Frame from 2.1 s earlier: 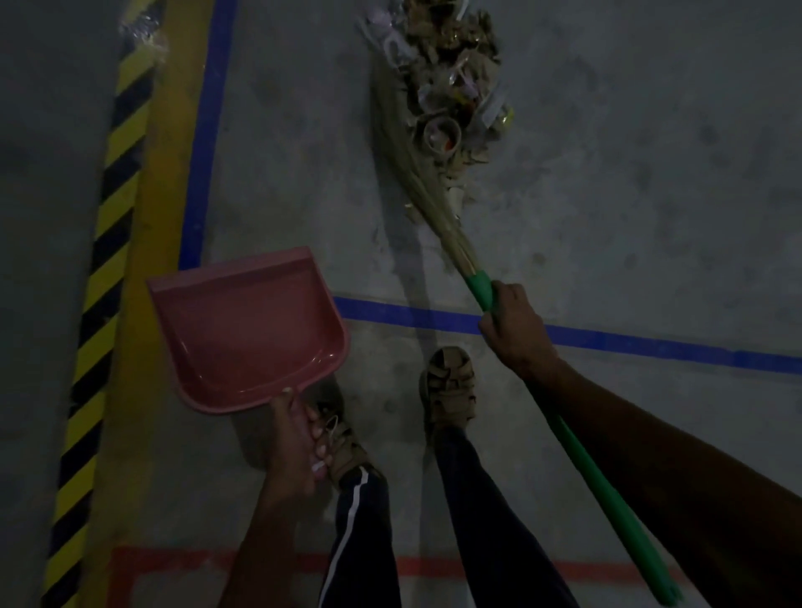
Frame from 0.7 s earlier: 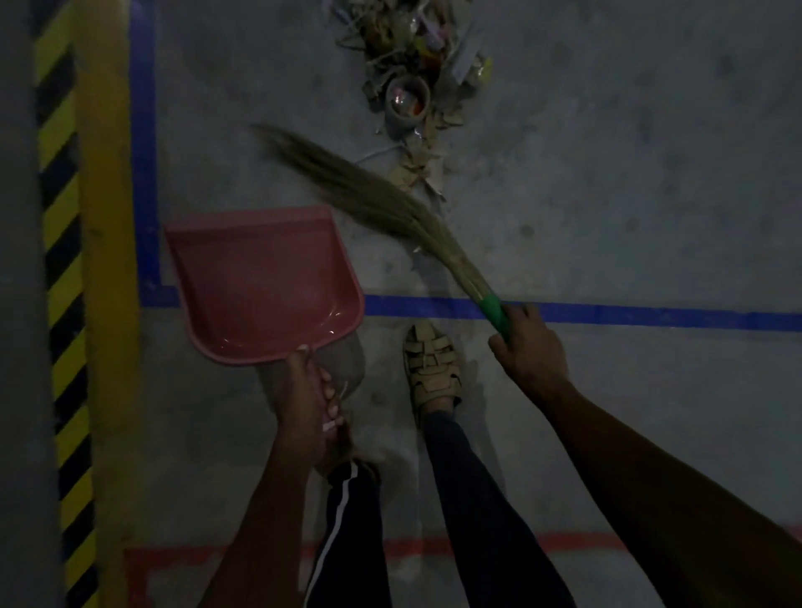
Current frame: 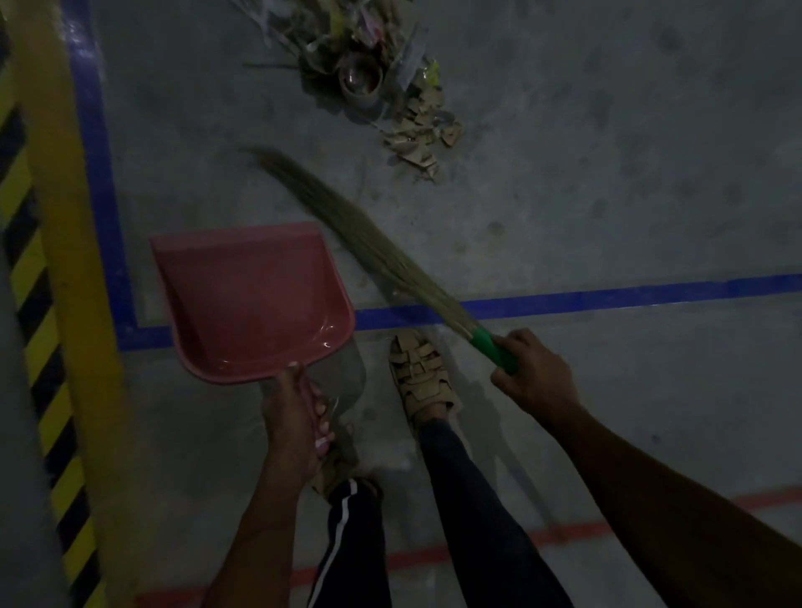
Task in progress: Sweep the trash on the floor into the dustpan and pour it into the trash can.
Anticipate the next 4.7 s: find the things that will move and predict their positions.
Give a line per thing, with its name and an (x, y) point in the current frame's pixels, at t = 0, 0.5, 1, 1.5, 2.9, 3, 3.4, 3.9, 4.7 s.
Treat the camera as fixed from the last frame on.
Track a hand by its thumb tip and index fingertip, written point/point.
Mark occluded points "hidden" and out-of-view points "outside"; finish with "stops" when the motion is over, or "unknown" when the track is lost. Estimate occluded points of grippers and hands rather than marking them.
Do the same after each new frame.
pink plastic dustpan: (254, 305) (273, 310) (285, 311) (302, 310) (261, 190) (240, 171) (227, 94) (269, 121) (312, 109)
grass broom with green handle: (477, 336) (499, 257) (493, 366) (534, 301) (450, 218) (466, 207) (474, 124) (444, 116) (475, 97)
pile of crumpled brown paper and scraps: (357, 56) (367, 60) (383, 81) (379, 58) (333, 2) outside stops
left hand: (296, 361)/(317, 391) (311, 368)/(332, 398) (327, 366)/(346, 397) (337, 368)/(357, 397) (290, 260)/(306, 291) (273, 248)/(284, 278) (224, 168)/(223, 205) (266, 169)/(265, 195) (286, 141)/(278, 168)
right hand: (493, 372)/(498, 337) (511, 303)/(511, 272) (516, 404)/(506, 377) (540, 347)/(544, 312) (455, 256)/(473, 235) (468, 248)/(486, 226) (472, 167)/(498, 134) (437, 156)/(462, 119) (468, 127)/(486, 91)

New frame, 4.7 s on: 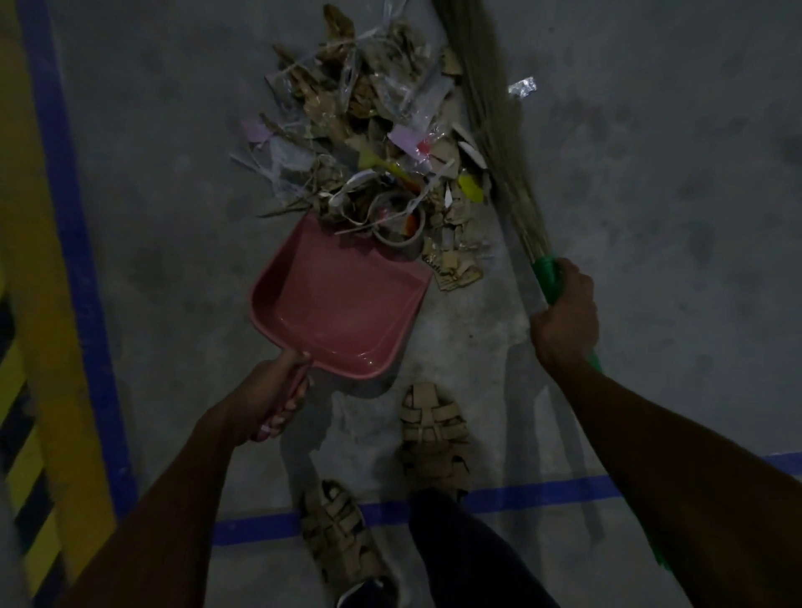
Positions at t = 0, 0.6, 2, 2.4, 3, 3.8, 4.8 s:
pink plastic dustpan: (338, 302) (340, 322) (237, 422) (213, 420) (202, 388) (45, 440) hidden
grass broom with green handle: (545, 267) (470, 345) (394, 308) (365, 284) (390, 352) (430, 445) hidden
pile of crumpled brown paper and scraps: (370, 138) (274, 220) (225, 291) (218, 289) (191, 329) (88, 340) hidden
left hand: (307, 349)/(298, 394) (319, 342)/(309, 388) (247, 494)/(268, 531) (226, 481)/(242, 523) (200, 430)/(210, 476) (97, 540)/outside unknown
right hand: (537, 304)/(561, 260) (484, 393)/(477, 339) (420, 356)/(403, 305) (389, 330)/(375, 279) (414, 385)/(396, 345) (493, 524)/(444, 443) unknown

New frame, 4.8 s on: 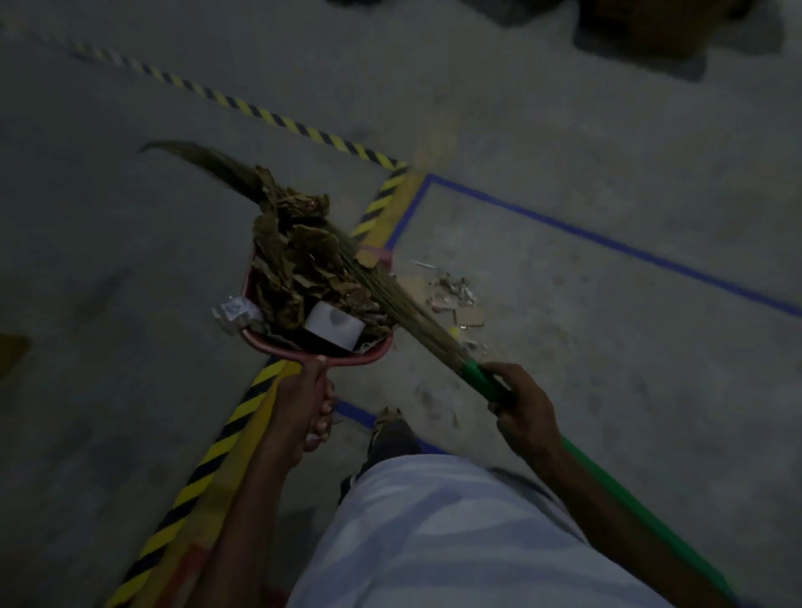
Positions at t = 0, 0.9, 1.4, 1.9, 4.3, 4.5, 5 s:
pink plastic dustpan: (318, 313) outside outside outside outside outside outside
grass broom with green handle: (471, 371) outside outside outside (181, 600) outside outside
pile of crumpled brown paper and scraps: (307, 270) outside outside outside outside stops
left hand: (323, 357)/(327, 395) outside unknown
right hand: (496, 410)/(485, 368) outside/(355, 603) unknown

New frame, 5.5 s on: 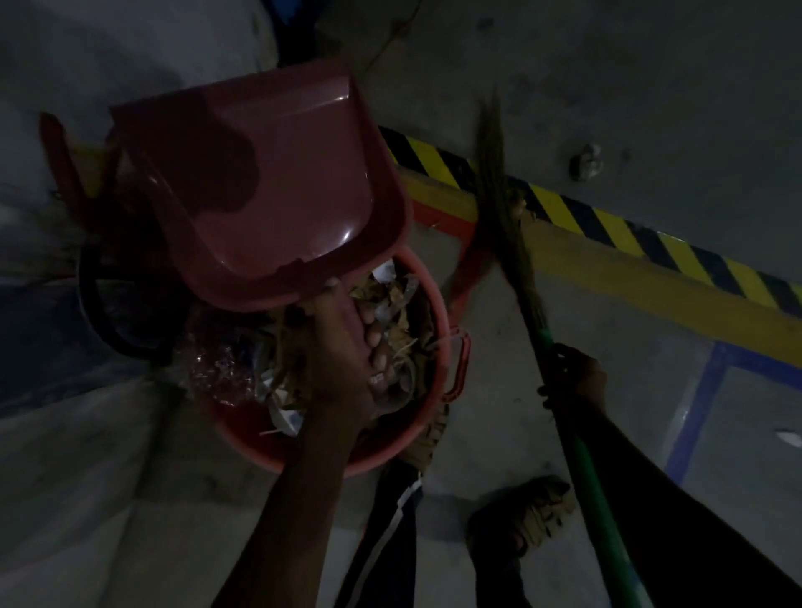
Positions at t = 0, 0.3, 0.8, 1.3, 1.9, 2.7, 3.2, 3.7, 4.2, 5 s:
pink plastic dustpan: (266, 188) (337, 208) (399, 225) (472, 224) (619, 308) (799, 437) outside outside outside outside
grass broom with green handle: (543, 341) (580, 369) (541, 331) (609, 339) (753, 517) (637, 569) outside outside outside outside
left hand: (329, 280)/(370, 318) (386, 299)/(427, 344) (435, 313)/(470, 365) (487, 321)/(516, 368) (599, 398)/(617, 447) (730, 502)/(734, 550) (764, 562)/outside outside outside outside
right hand: (550, 363)/(556, 348) (571, 394)/(590, 378) (542, 349)/(547, 337) (608, 352)/(615, 353) (736, 522)/(725, 528) (645, 604)/(644, 583) outside outside outside outside

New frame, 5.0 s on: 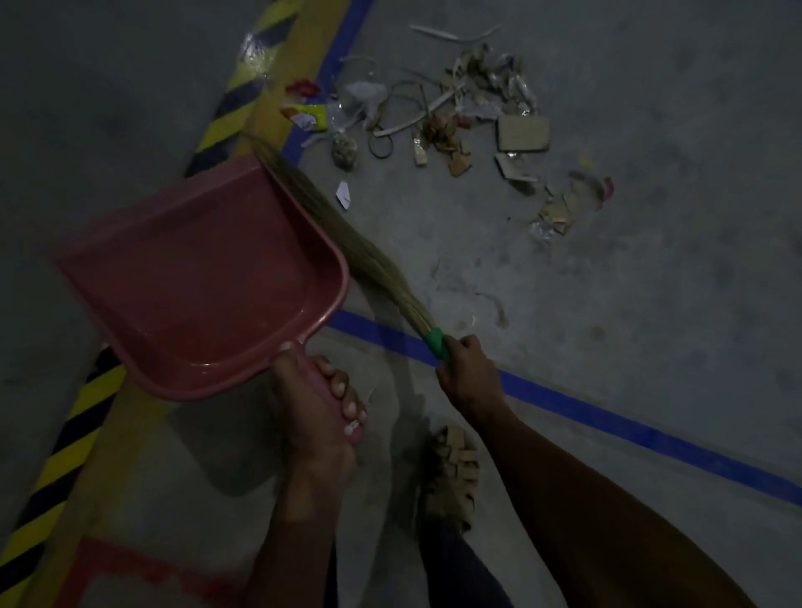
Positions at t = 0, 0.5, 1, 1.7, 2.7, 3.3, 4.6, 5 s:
pink plastic dustpan: (207, 278) (90, 165) (133, 117) (234, 154) (282, 151) (377, 252) (513, 301) (505, 301)
grass broom with green handle: (435, 340) (333, 277) (386, 222) (415, 290) (484, 334) (575, 360) (628, 435) (591, 428)
heap of cardboard bits and wrappers: (470, 119) (470, 119) (454, 95) (510, 103) (510, 103) (570, 126) (691, 176) (691, 176)
left hand: (294, 343)/(329, 369) (179, 239)/(209, 268) (211, 196)/(234, 222) (293, 235)/(315, 265) (323, 240)/(342, 275) (408, 337)/(428, 374) (520, 388)/(537, 430) (513, 386)/(530, 428)
right hand: (438, 362)/(446, 339) (338, 297)/(346, 279) (388, 236)/(390, 242) (420, 312)/(428, 296) (479, 365)/(499, 337) (568, 401)/(586, 372) (604, 475)/(637, 452) (578, 461)/(592, 440)

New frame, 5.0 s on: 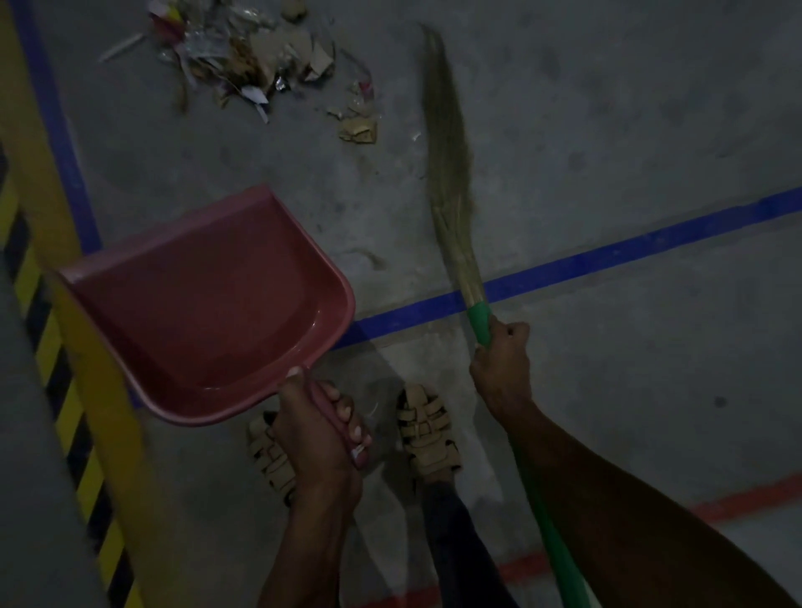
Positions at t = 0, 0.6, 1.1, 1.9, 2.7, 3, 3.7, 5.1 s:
pink plastic dustpan: (211, 307) (112, 285) outside (189, 169) (207, 135) (200, 130) (137, 158) (131, 142)
grass broom with green handle: (479, 313) (347, 243) (336, 198) (334, 101) (319, 128) (323, 105) (311, 99) (263, 145)
heap of cardboard bits and wrappers: (251, 56) (205, 48) (214, 41) (214, 41) (214, 41) (214, 41) (214, 41) (158, 114)
left hand: (298, 367)/(334, 393) (214, 344)/(250, 369) (32, 293)/(41, 342) (174, 208)/(172, 236) (176, 161)/(165, 193) (169, 156)/(159, 185) (113, 185)/(102, 212) (114, 160)/(114, 191)
right hand: (483, 351)/(488, 323) (359, 282)/(365, 245) (342, 242)/(355, 202) (335, 137)/(346, 107) (319, 154)/(333, 130) (323, 130)/(340, 108) (304, 122)/(324, 111) (271, 169)/(276, 142)

